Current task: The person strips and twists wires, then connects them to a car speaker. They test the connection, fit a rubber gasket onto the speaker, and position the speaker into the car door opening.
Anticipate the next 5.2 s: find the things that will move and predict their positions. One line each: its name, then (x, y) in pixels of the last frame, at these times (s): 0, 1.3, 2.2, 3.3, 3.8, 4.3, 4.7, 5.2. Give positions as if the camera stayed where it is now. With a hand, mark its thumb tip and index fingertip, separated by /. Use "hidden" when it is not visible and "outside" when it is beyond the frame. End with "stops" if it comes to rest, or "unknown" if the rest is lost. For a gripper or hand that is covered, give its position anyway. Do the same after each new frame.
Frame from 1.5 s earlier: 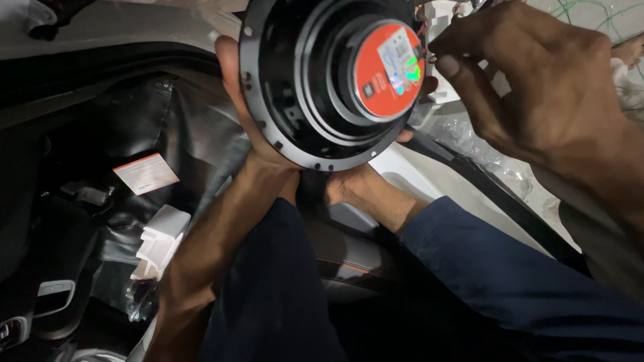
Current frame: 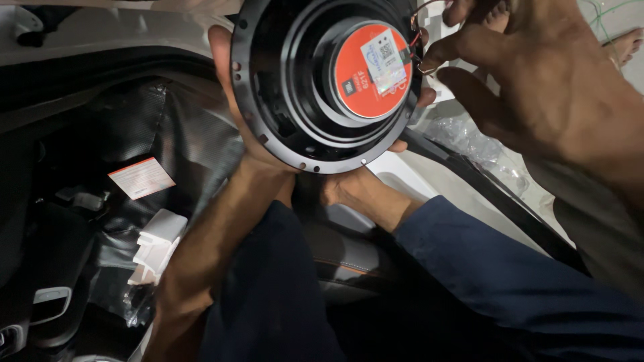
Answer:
black car speaker with orange label and attached wires: (327, 76) (326, 72) (330, 73) (331, 68) (336, 66) (379, 68) (337, 62) (334, 60)
left hand: (268, 124)/(279, 42) (216, 57)/(293, 48) (219, 61)/(297, 59) (231, 55)/(302, 53) (237, 63)/(301, 34) (259, 92)/(332, 80) (233, 67)/(319, 72) (235, 47)/(307, 50)
right hand: (447, 80)/(439, 60) (435, 69)/(436, 34) (448, 75)/(441, 50) (444, 68)/(443, 36) (449, 77)/(436, 49) (446, 56)/(444, 37) (448, 56)/(433, 37) (449, 55)/(426, 40)

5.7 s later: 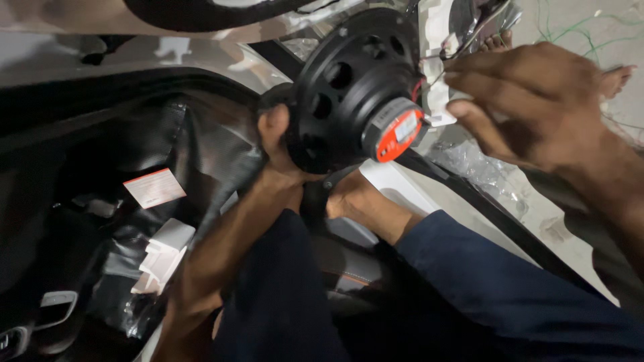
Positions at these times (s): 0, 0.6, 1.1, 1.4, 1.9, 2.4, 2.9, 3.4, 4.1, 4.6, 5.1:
black car speaker with orange label and attached wires: (354, 96) (342, 99) (335, 97) (361, 94) (379, 69) (381, 109) (470, 135) (429, 147) (384, 160) (347, 139) (353, 79)
black speaker gasket ring: hidden hidden hidden hidden hidden outside outside outside outside hidden (323, 60)
left hand: (268, 109)/(319, 96) (240, 73)/(299, 63) (241, 71)/(303, 60) (269, 79)/(322, 68) (319, 75)/(347, 85) (329, 106)/(352, 127) (151, 287)/(152, 275) outside outside (237, 179)/(226, 180) (321, 144)/(318, 134)
right hand: (445, 111)/(457, 82) (428, 161)/(425, 33) (419, 182)/(404, 9) (474, 90)/outside (480, 22)/(394, 8) (466, 95)/(383, 57) (417, 146)/(335, 119) (376, 185)/(299, 179) (482, 156)/(398, 114) (453, 138)/(383, 65) (409, 84)/(335, 47)

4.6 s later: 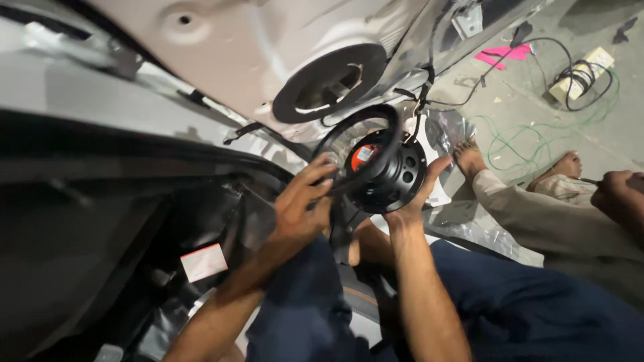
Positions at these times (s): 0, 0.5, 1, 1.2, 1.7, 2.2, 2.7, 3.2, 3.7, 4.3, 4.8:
black car speaker with orange label and attached wires: (385, 173) (380, 145) (378, 152) (375, 149) (368, 149) (362, 154) (361, 150) (376, 152) (379, 146) (373, 149) (362, 136)
black speaker gasket ring: (359, 149) (376, 115) (373, 125) (372, 115) (366, 106) (373, 111) (379, 119) (393, 117) (411, 77) (409, 103) (409, 72)
left hand: (327, 192)/(325, 186) (369, 179)/(367, 170) (355, 189)/(362, 176) (350, 179)/(353, 169) (334, 177)/(316, 160) (340, 185)/(318, 161) (326, 186)/(315, 162) (335, 196)/(331, 171) (313, 145)/(342, 124) (370, 190)/(345, 123) (342, 152)/(324, 121)
right hand: (451, 157)/(399, 128) (415, 141)/(366, 129) (417, 154)/(368, 146) (425, 147)/(375, 136) (424, 126)/(392, 114) (429, 138)/(398, 129) (426, 151)/(398, 131) (441, 135)/(407, 123) (429, 122)/(406, 120) (428, 132)/(400, 125) (413, 127)/(391, 119)

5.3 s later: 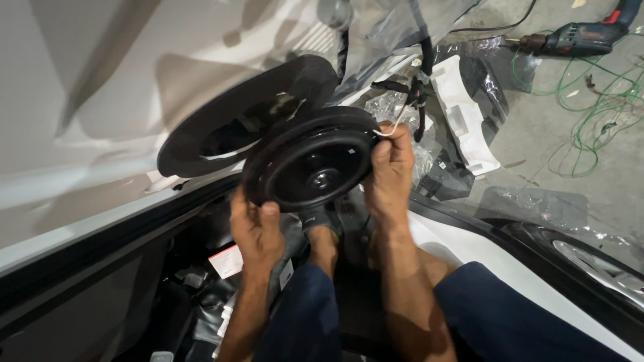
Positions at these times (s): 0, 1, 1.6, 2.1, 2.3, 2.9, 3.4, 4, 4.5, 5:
black car speaker with orange label and attached wires: (316, 166) (283, 159) (285, 167) (279, 156) (278, 154) (277, 153) (274, 144) stops
black speaker gasket ring: (312, 158) (280, 154) (289, 170) (277, 154) (275, 149) (274, 146) (271, 137) stops
left hand: (271, 204)/(257, 174) (239, 201)/(222, 181) (237, 217)/(224, 196) (229, 208)/(222, 184) (231, 201)/(216, 181) (229, 193)/(213, 184) (224, 189)/(219, 186) (231, 197)/(229, 203) (231, 187)/(229, 192) (228, 187)/(225, 189)
right hand: (384, 141)/(379, 132) (334, 138)/(339, 112) (343, 138)/(347, 111) (332, 134)/(340, 107) (329, 134)/(337, 105) (330, 131)/(340, 105) (331, 121)/(339, 108) (329, 124)/(336, 106) (336, 117)/(343, 110) (331, 119)/(333, 108)

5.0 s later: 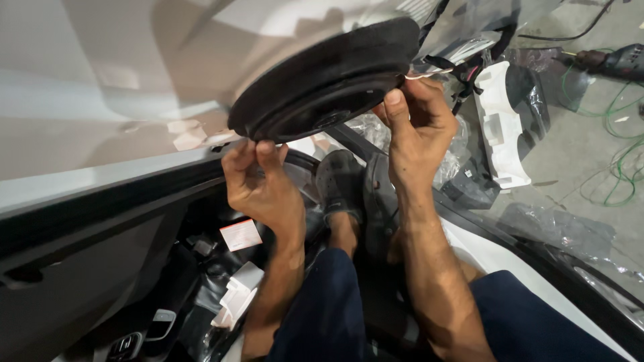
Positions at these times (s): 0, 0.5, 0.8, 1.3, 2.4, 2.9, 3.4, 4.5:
black car speaker with orange label and attached wires: (325, 105) (333, 114) (340, 148) (353, 167) (328, 113) (327, 113) (342, 145) (350, 162)
black speaker gasket ring: (324, 97) (335, 117) (346, 155) (359, 171) (325, 106) (323, 104) (346, 151) (354, 167)
left hand: (265, 141)/(258, 142) (267, 160)/(253, 153) (270, 193)/(270, 200) (302, 223)/(291, 230) (260, 160)/(243, 154) (262, 158)/(242, 151) (273, 194)/(263, 193) (302, 201)/(278, 208)
right hand: (393, 88)/(396, 77) (397, 104)/(405, 81) (390, 113)/(398, 106) (400, 100)/(399, 113) (392, 96)/(394, 77) (392, 95)/(395, 80) (389, 105)/(395, 101) (418, 103)/(419, 95)

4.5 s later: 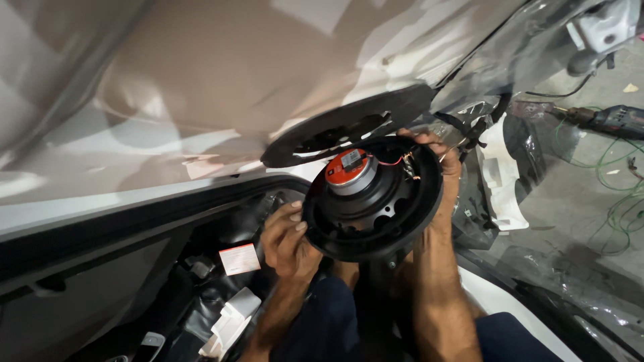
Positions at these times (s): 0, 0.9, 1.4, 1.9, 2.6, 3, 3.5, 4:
black car speaker with orange label and attached wires: (369, 193) (372, 195) (369, 193) (365, 189) (344, 152) (344, 145) stops
black speaker gasket ring: (372, 198) (376, 199) (373, 198) (369, 194) (345, 154) (342, 137) stops
left hand: (323, 221)/(301, 223) (317, 220)/(302, 224) (311, 225)/(298, 218) (306, 222)/(292, 210) (281, 188)/(265, 173) (284, 175)/(266, 164) (292, 173)/(275, 164) (287, 171)/(274, 162)
right hand: (431, 155)/(434, 148) (439, 149)/(426, 141) (418, 154)/(420, 141) (430, 154)/(430, 146) (402, 145)/(413, 122) (401, 141)/(406, 119) (405, 140)/(413, 123) (403, 138)/(411, 122)

